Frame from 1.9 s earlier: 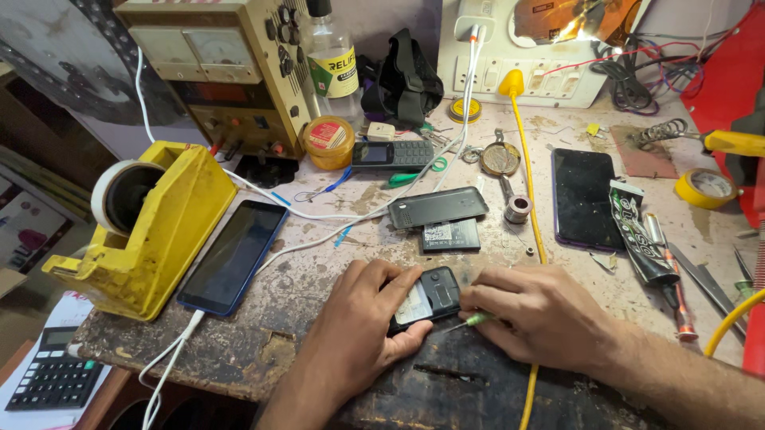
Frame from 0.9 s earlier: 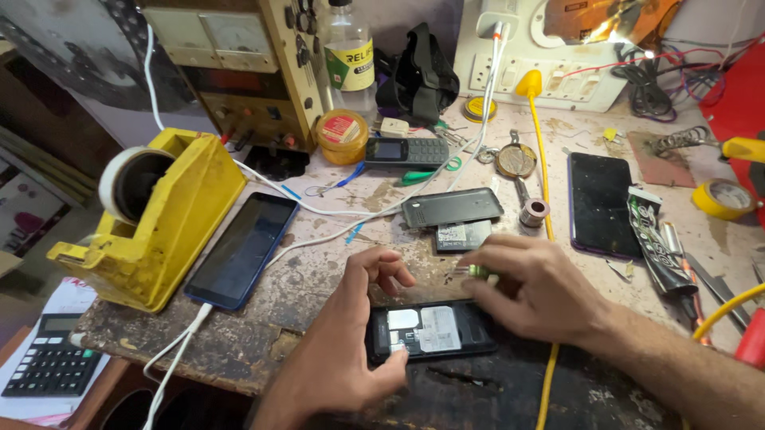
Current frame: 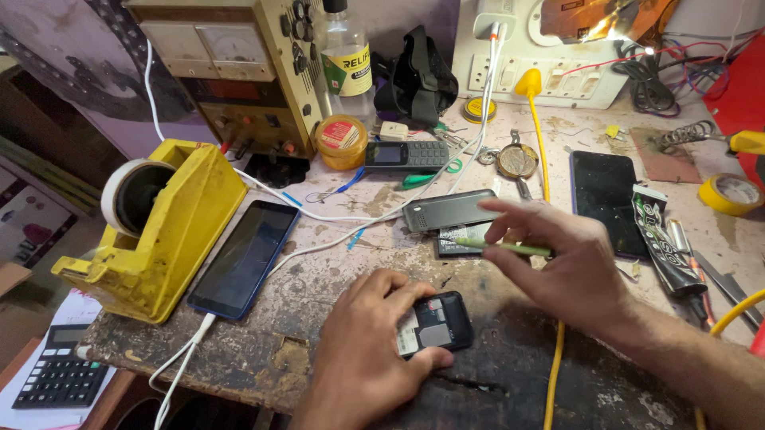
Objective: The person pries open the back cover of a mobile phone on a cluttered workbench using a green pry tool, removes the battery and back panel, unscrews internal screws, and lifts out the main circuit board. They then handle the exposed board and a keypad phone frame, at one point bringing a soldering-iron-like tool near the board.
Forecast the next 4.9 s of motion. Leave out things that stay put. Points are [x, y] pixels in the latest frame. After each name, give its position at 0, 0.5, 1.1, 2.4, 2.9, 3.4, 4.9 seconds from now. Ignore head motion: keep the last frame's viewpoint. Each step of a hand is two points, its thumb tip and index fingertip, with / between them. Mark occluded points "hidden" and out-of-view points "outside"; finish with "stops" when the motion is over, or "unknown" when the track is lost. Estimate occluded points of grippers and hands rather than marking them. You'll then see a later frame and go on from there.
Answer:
black phone with back cover removed: [421, 327] [421, 343] [420, 342] [420, 341] [420, 342] [418, 341] [411, 335]
green precision screwdriver: [502, 247] [498, 264] [490, 289] [490, 277] [493, 272] [489, 282] [489, 308]
left hand: [446, 367]/[432, 293] [445, 388]/[441, 314] [447, 387]/[442, 313] [448, 387]/[442, 312] [448, 385]/[442, 311] [449, 387]/[441, 313] [442, 372]/[428, 304]
right hand: [495, 251]/[488, 204] [498, 282]/[503, 217] [481, 301]/[480, 259] [506, 272]/[479, 232] [510, 265]/[484, 223] [505, 280]/[475, 238] [488, 321]/[478, 274]

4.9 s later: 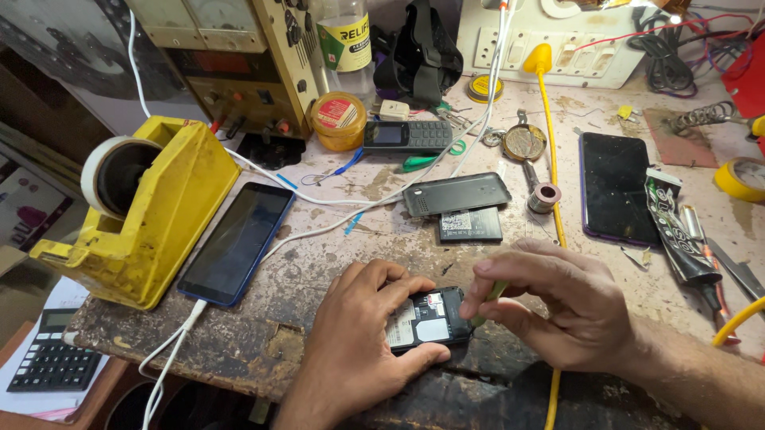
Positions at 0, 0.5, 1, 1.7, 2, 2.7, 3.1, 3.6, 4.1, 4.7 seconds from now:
green precision screwdriver: [491, 296] [487, 297] [484, 297] [488, 308] [484, 301] [485, 298] [489, 286] [491, 265] [499, 237] [502, 248]
right hand: [489, 310]/[480, 261] [479, 338]/[468, 307] [493, 304]/[462, 256] [491, 317]/[464, 292] [500, 307]/[467, 269] [496, 305]/[467, 262] [485, 302]/[472, 258] [499, 275]/[489, 215] [503, 239]/[509, 177] [508, 237]/[530, 223]

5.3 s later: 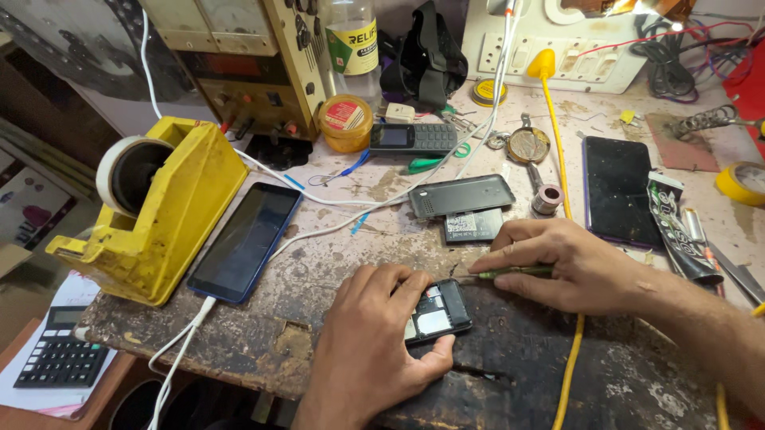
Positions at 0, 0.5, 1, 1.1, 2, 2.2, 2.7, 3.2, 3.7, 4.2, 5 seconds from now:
black phone with back cover removed: [426, 315] [426, 316] [429, 322] [428, 323] [396, 295] [402, 300] [402, 300] [406, 300] [411, 298] [423, 297] [428, 310]
green precision screwdriver: [512, 272] [515, 275] [496, 274] [494, 272] [482, 285] [488, 248] [491, 268] [495, 290] [482, 271] hidden hidden
left hand: [442, 341]/[426, 281] [443, 343]/[426, 281] [447, 355]/[438, 288] [449, 355]/[437, 288] [413, 317]/[392, 262] [417, 324]/[403, 267] [418, 326]/[403, 268] [425, 326]/[414, 265] [430, 322]/[410, 262] [447, 318]/[423, 267] [457, 339]/[436, 279]
right hand: [501, 290]/[469, 271] [505, 291]/[471, 277] [499, 287]/[450, 265] [501, 283]/[459, 266] [463, 304]/[466, 285] [465, 274]/[472, 242] [492, 309]/[446, 295] [506, 304]/[441, 295] [482, 303]/[456, 296] [484, 301]/[455, 295] [494, 309]/[469, 307]

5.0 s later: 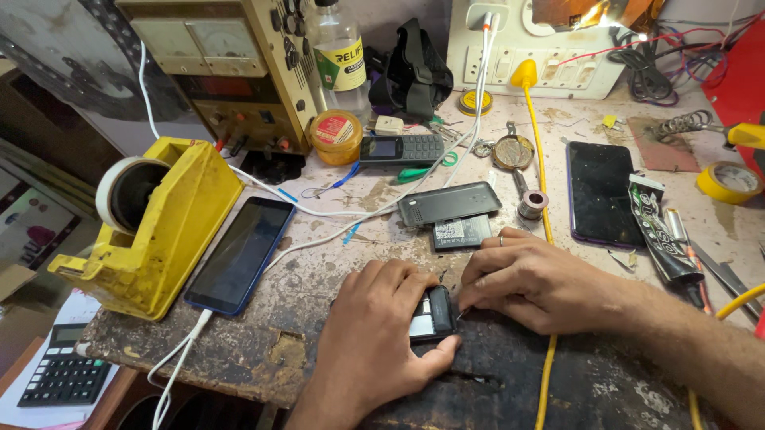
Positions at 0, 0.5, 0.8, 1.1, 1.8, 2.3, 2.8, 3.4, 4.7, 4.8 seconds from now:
black phone with back cover removed: [423, 317] [422, 316] [423, 317] [422, 313] [408, 301] [435, 332] [456, 341] [452, 327] [460, 339] [468, 340]
green precision screwdriver: hidden [486, 294] [484, 292] [481, 291] [475, 287] [483, 241] [511, 234] [515, 230] [477, 255] [473, 243]
left hand: [452, 344]/[430, 286] [452, 345]/[432, 281] [450, 345]/[432, 281] [449, 338]/[429, 278] [432, 322]/[407, 266] [471, 369]/[442, 288] [449, 381]/[422, 304] [450, 369]/[420, 298] [468, 392]/[434, 312] [466, 391]/[432, 314]
right hand: [488, 313]/[464, 312] [506, 327]/[464, 315] [500, 330]/[460, 318] [485, 317]/[458, 311] [459, 305]/[456, 288] [465, 250]/[467, 242] [491, 236]/[470, 205] [491, 242]/[475, 237] [463, 295]/[478, 212] [459, 274]/[472, 188]

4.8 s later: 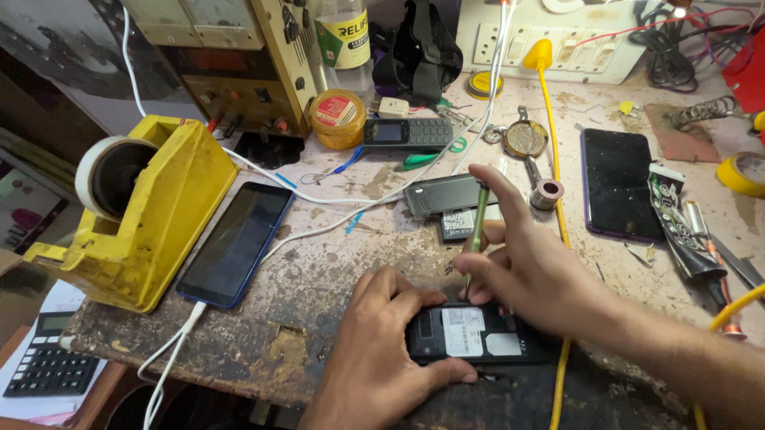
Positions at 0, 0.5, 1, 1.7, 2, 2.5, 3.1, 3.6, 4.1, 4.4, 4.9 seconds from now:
green precision screwdriver: [478, 233] [483, 224] [535, 244] [534, 278] [531, 244] [514, 243] [526, 249] [504, 239] [509, 242] [520, 235] [524, 234]
left hand: [469, 385]/[435, 305] [468, 381]/[453, 297] [462, 381]/[443, 303] [462, 389]/[438, 308] [462, 390]/[443, 306] [459, 380]/[446, 300] [456, 382]/[437, 302] [462, 375]/[437, 298] [462, 371]/[438, 292] [455, 375]/[435, 298] [455, 371]/[438, 296]
right hand: [463, 265]/[478, 176] [474, 248]/[495, 159] [523, 286]/[546, 201] [517, 306]/[551, 236] [512, 285]/[532, 196] [503, 255]/[500, 193] [510, 290]/[539, 209] [494, 275]/[506, 190] [493, 277]/[506, 189] [510, 253]/[523, 176] [515, 265]/[538, 170]

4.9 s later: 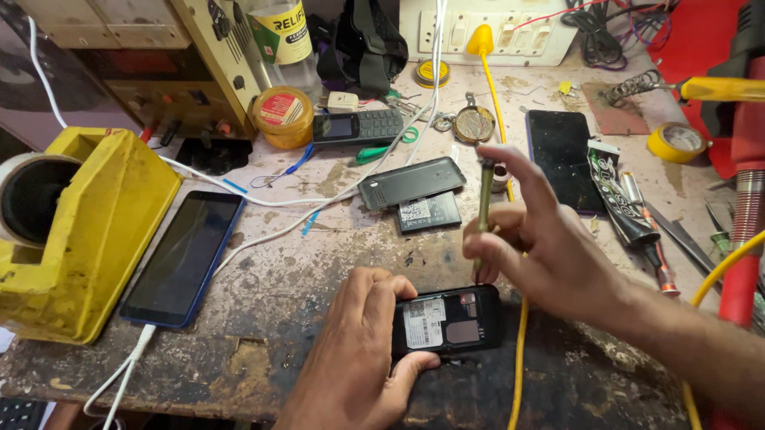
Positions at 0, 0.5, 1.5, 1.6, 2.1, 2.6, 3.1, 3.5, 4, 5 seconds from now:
black phone with back cover removed: [439, 322] [437, 323] [427, 317] [425, 317] [419, 330] [407, 324] [442, 327] [449, 325] [449, 338] [453, 331]
green precision screwdriver: [483, 219] [497, 221] [474, 217] [462, 222] [454, 278] [478, 190] [485, 212] [479, 234] [472, 274] [469, 233]
left hand: [429, 360]/[405, 288] [428, 360]/[403, 290] [408, 351]/[376, 242] [395, 354]/[347, 241] [417, 315]/[372, 260] [410, 361]/[379, 267] [436, 362]/[397, 262] [448, 329]/[410, 262] [452, 385]/[416, 296] [454, 384]/[425, 301]
right hand: [477, 250]/[490, 155] [490, 247]/[506, 155] [476, 255]/[447, 240] [474, 264]/[445, 256] [479, 316]/[451, 320] [485, 224]/[459, 216] [487, 238]/[501, 144] [479, 254]/[499, 182] [469, 298]/[473, 238] [468, 241]/[467, 179]

